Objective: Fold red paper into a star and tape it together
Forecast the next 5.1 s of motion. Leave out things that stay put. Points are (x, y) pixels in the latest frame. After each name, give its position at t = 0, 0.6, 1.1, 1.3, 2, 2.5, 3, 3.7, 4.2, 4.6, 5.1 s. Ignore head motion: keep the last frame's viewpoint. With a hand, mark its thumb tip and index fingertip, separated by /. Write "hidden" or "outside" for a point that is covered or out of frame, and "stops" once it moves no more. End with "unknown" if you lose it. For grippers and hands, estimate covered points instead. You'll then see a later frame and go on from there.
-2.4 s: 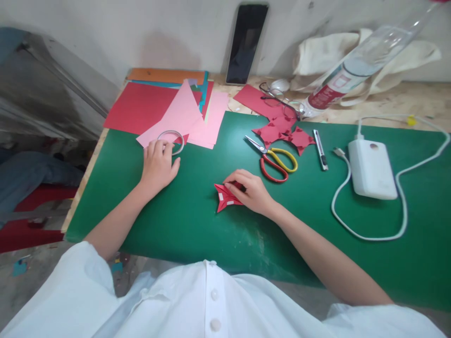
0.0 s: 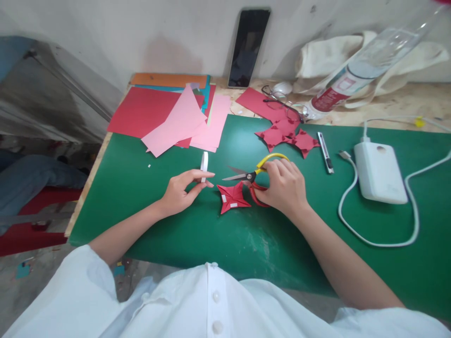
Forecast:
white tape roll: (204, 166) (205, 167) (207, 169) (209, 171) (215, 174) (215, 173) (212, 173) (183, 148) (186, 151) stops
red and yellow scissors: (254, 177) (253, 177) (252, 178) (250, 181) (245, 183) (242, 186) (242, 187) (264, 161) (259, 160) (257, 161) (261, 164)
small white tape piece: hidden hidden hidden hidden hidden hidden hidden hidden (211, 170) (220, 175) (223, 190)
left hand: (206, 184)/(212, 177) (207, 186)/(209, 168) (207, 188)/(212, 178) (208, 189)/(213, 181) (210, 193)/(216, 194) (208, 192)/(214, 197) (209, 192)/(212, 196) (183, 164)/(190, 163) (205, 183)/(211, 177) (216, 195)/(222, 181) (218, 196)/(221, 196)
right hand: (247, 178)/(258, 170) (246, 179)/(258, 169) (245, 182)/(257, 168) (244, 185)/(253, 172) (241, 181)/(252, 177) (238, 181)/(254, 187) (238, 183)/(258, 190) (260, 166)/(263, 160) (261, 169)/(262, 160) (253, 172)/(255, 168) (226, 191)/(232, 186)

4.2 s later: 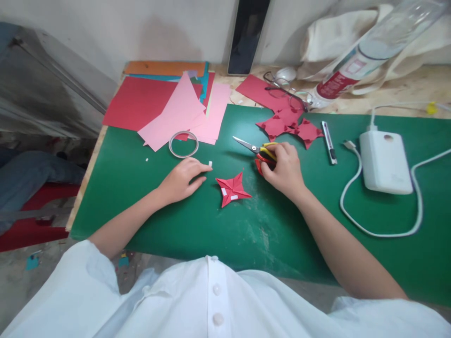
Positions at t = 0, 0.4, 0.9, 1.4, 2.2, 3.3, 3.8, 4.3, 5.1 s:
small white tape piece: (210, 163) (219, 168) (223, 183) (226, 189) hidden (226, 191) (225, 194) (227, 190) (225, 188)
left hand: (204, 177)/(210, 170) (215, 188)/(221, 174) (217, 189)/(221, 189) (222, 195)/(224, 194) (211, 183)/(217, 177) (222, 194)/(224, 192) (223, 195)/(222, 194) (220, 192)/(215, 190) (223, 193)/(225, 188)
right hand: (262, 161)/(263, 151) (254, 164)/(256, 160) (226, 184)/(232, 179) (231, 190)/(227, 193) (225, 190)/(228, 194) (227, 187)/(227, 190) (225, 190)/(227, 196) (228, 185)/(229, 191) (226, 186)/(226, 188)

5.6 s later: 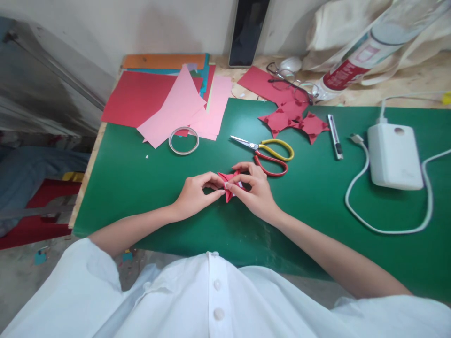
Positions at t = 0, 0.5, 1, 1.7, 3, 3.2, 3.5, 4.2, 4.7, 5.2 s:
left hand: (225, 191)/(224, 187) (224, 188)/(221, 186) (223, 188)/(221, 186) (220, 188)/(216, 185) (220, 187)/(215, 184) (220, 187)/(215, 184) (219, 189)/(215, 184) (221, 188)/(216, 185) (220, 189)/(211, 184) (221, 190)/(211, 185)
right hand: (225, 183)/(227, 186) (226, 183)/(226, 187) (224, 184)/(225, 188) (227, 185)/(223, 188) (227, 192)/(219, 187) (226, 193)/(219, 187) (225, 195)/(218, 189) (227, 191)/(220, 188) (228, 191)/(220, 187) (229, 191)/(225, 190)

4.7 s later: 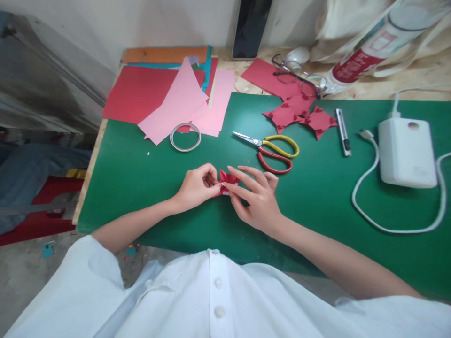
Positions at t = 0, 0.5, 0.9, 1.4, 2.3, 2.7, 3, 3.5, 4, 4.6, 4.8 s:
white tape roll: (185, 137) (185, 137) (185, 137) (185, 137) (185, 137) (184, 134) (191, 136) (198, 141) (204, 145) (215, 158) (217, 159)
red and yellow scissors: (268, 147) (268, 147) (268, 147) (268, 147) (268, 147) (268, 147) (266, 146) (265, 147) (252, 165) (249, 179) (248, 178)
folded red paper star: (228, 184) (229, 185) (231, 189) (233, 191) (238, 186) (238, 189) (243, 187) stops
left hand: (222, 186)/(214, 182) (224, 187)/(214, 182) (225, 191)/(219, 185) (226, 193)/(222, 187) (217, 177)/(217, 176) (186, 148)/(189, 146) (188, 149)/(191, 150) (199, 162)/(202, 153) (206, 169)/(213, 163) (214, 178)/(223, 170) (217, 180)/(224, 171)
right hand: (231, 189)/(222, 185) (232, 189)/(228, 188) (231, 187)/(233, 179) (229, 188)/(229, 182) (242, 172)/(246, 163) (244, 171)/(240, 167) (271, 157)/(265, 141) (273, 157)/(269, 143) (254, 166)/(257, 159) (247, 176)/(254, 168) (245, 176)/(253, 169)

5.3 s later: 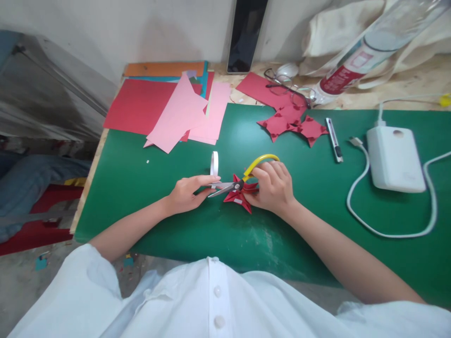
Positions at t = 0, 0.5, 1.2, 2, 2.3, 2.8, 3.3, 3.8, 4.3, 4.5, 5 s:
white tape roll: (214, 168) (210, 167) (215, 170) (211, 165) (181, 139) (181, 143) stops
red and yellow scissors: (242, 185) (246, 180) (242, 185) (251, 175) (259, 154) stops
folded red paper star: (238, 193) (238, 193) (238, 193) (238, 193) (238, 193) (238, 193) (240, 192) (241, 191) (241, 192) (241, 188) (235, 174)
left hand: (214, 187)/(219, 180) (211, 188)/(215, 176) (215, 197)/(223, 195) (208, 186)/(212, 189) (184, 159)/(190, 161) (194, 167)/(202, 166) (220, 201)/(232, 191) (221, 204)/(234, 194) (215, 189)/(224, 185) stops
right hand: (241, 182)/(247, 175) (242, 180)/(251, 170) (233, 186)/(249, 177) (247, 173)/(264, 175) (258, 160)/(263, 153) (254, 160)/(257, 151) (233, 188)/(234, 188) (231, 190)/(234, 192) (240, 188)/(243, 191) (245, 200)/(247, 195) (245, 180)/(249, 178)

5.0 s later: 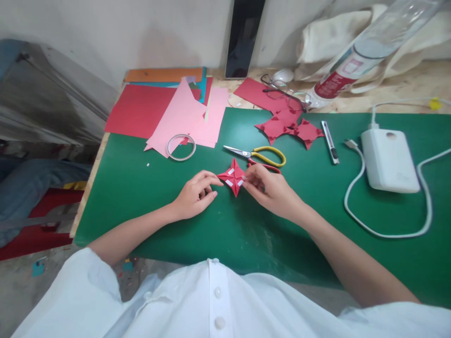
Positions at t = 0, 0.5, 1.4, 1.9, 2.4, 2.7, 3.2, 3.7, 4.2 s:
folded red paper star: (234, 177) (230, 184) (229, 187) (231, 190) (230, 192) (229, 192) (229, 191) stops
left hand: (215, 192)/(222, 187) (219, 200)/(214, 204) (217, 191)/(216, 192) (218, 195)/(227, 192) (223, 200)/(222, 193) (223, 198)/(220, 191) (226, 195)/(215, 187) stops
right hand: (244, 182)/(248, 180) (240, 184)/(245, 175) (231, 192)/(226, 179) (233, 193)/(234, 178) (228, 190)/(228, 192) (226, 189)/(226, 193) (227, 189)/(227, 193) (227, 188)/(225, 190) (226, 189)/(223, 190)

